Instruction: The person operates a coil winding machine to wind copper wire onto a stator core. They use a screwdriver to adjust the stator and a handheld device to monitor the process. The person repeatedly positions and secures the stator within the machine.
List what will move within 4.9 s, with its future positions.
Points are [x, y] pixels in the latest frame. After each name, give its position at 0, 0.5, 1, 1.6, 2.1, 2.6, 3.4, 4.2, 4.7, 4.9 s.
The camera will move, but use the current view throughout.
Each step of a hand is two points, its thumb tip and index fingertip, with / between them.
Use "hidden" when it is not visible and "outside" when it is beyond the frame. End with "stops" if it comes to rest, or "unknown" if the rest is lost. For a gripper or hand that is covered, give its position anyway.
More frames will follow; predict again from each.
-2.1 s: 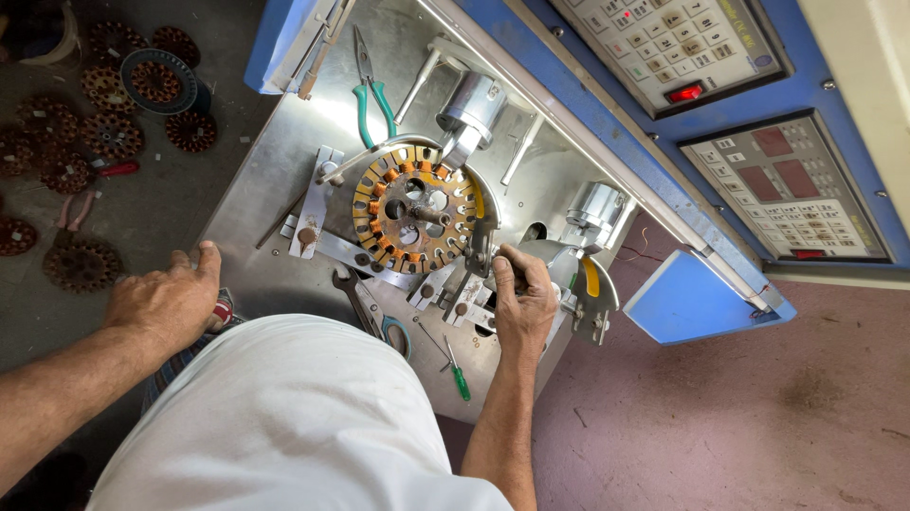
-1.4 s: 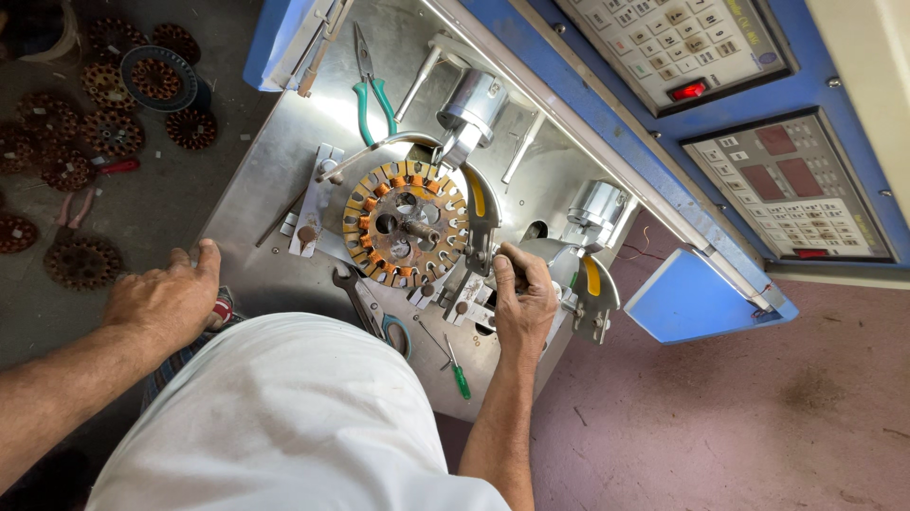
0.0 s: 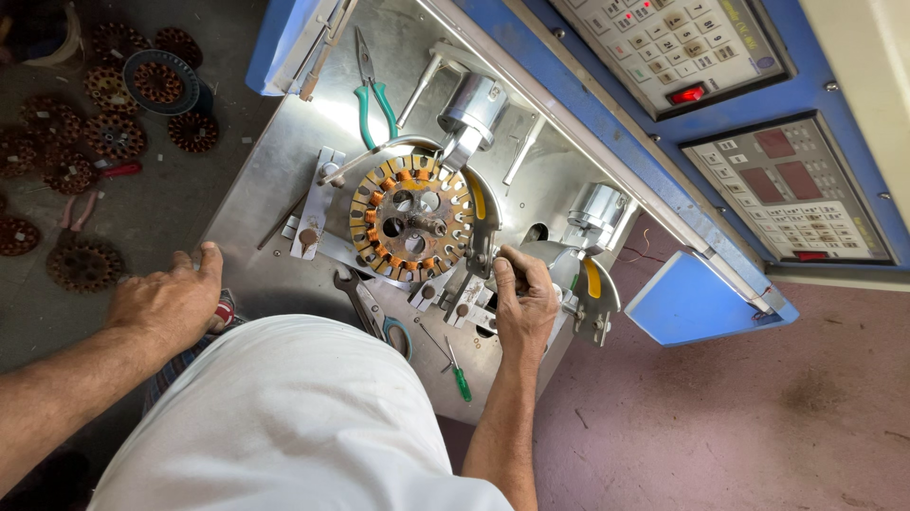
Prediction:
round stator core with copper coils: [411, 219] [411, 219] [411, 219] [411, 219] [413, 185] [411, 188] [412, 194] stops
chrome winding head with flyer arms: [473, 109] [473, 109] [473, 109] [473, 109] [472, 106] [462, 93] stops
left hand: [200, 307]/[206, 244] [200, 313]/[204, 249] [213, 318]/[205, 246] [339, 277]/[330, 252] [353, 215]/[361, 161] [364, 228]/[370, 182] [416, 170]/[421, 163] stops
right hand: [498, 263]/[502, 253] [498, 263]/[502, 253] [498, 264]/[504, 251] [516, 146]/[521, 133] [514, 141]/[519, 128] [472, 93]/[501, 73] [477, 86]/[517, 75] [447, 75]/[484, 58] [460, 81]/[509, 71] [469, 90]/[514, 80]

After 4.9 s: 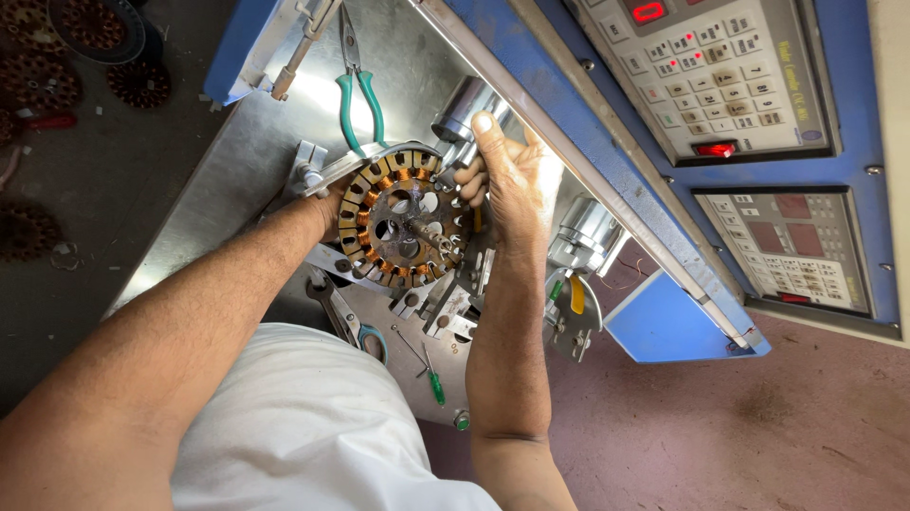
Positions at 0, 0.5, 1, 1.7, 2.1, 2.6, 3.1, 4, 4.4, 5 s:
left hand: [405, 181]/[417, 166] [376, 203]/[384, 182] [219, 344]/[188, 309] [196, 333]/[195, 296] [229, 325]/[202, 285] [252, 257]/[243, 236] [281, 174]/[255, 207] [296, 166]/[262, 204] stops
right hand: [481, 120]/[525, 106] [505, 163]/[525, 132] [497, 285]/[510, 268] [491, 282]/[504, 268] [491, 283]/[505, 265] [495, 277]/[504, 263] [493, 274]/[498, 261] stops

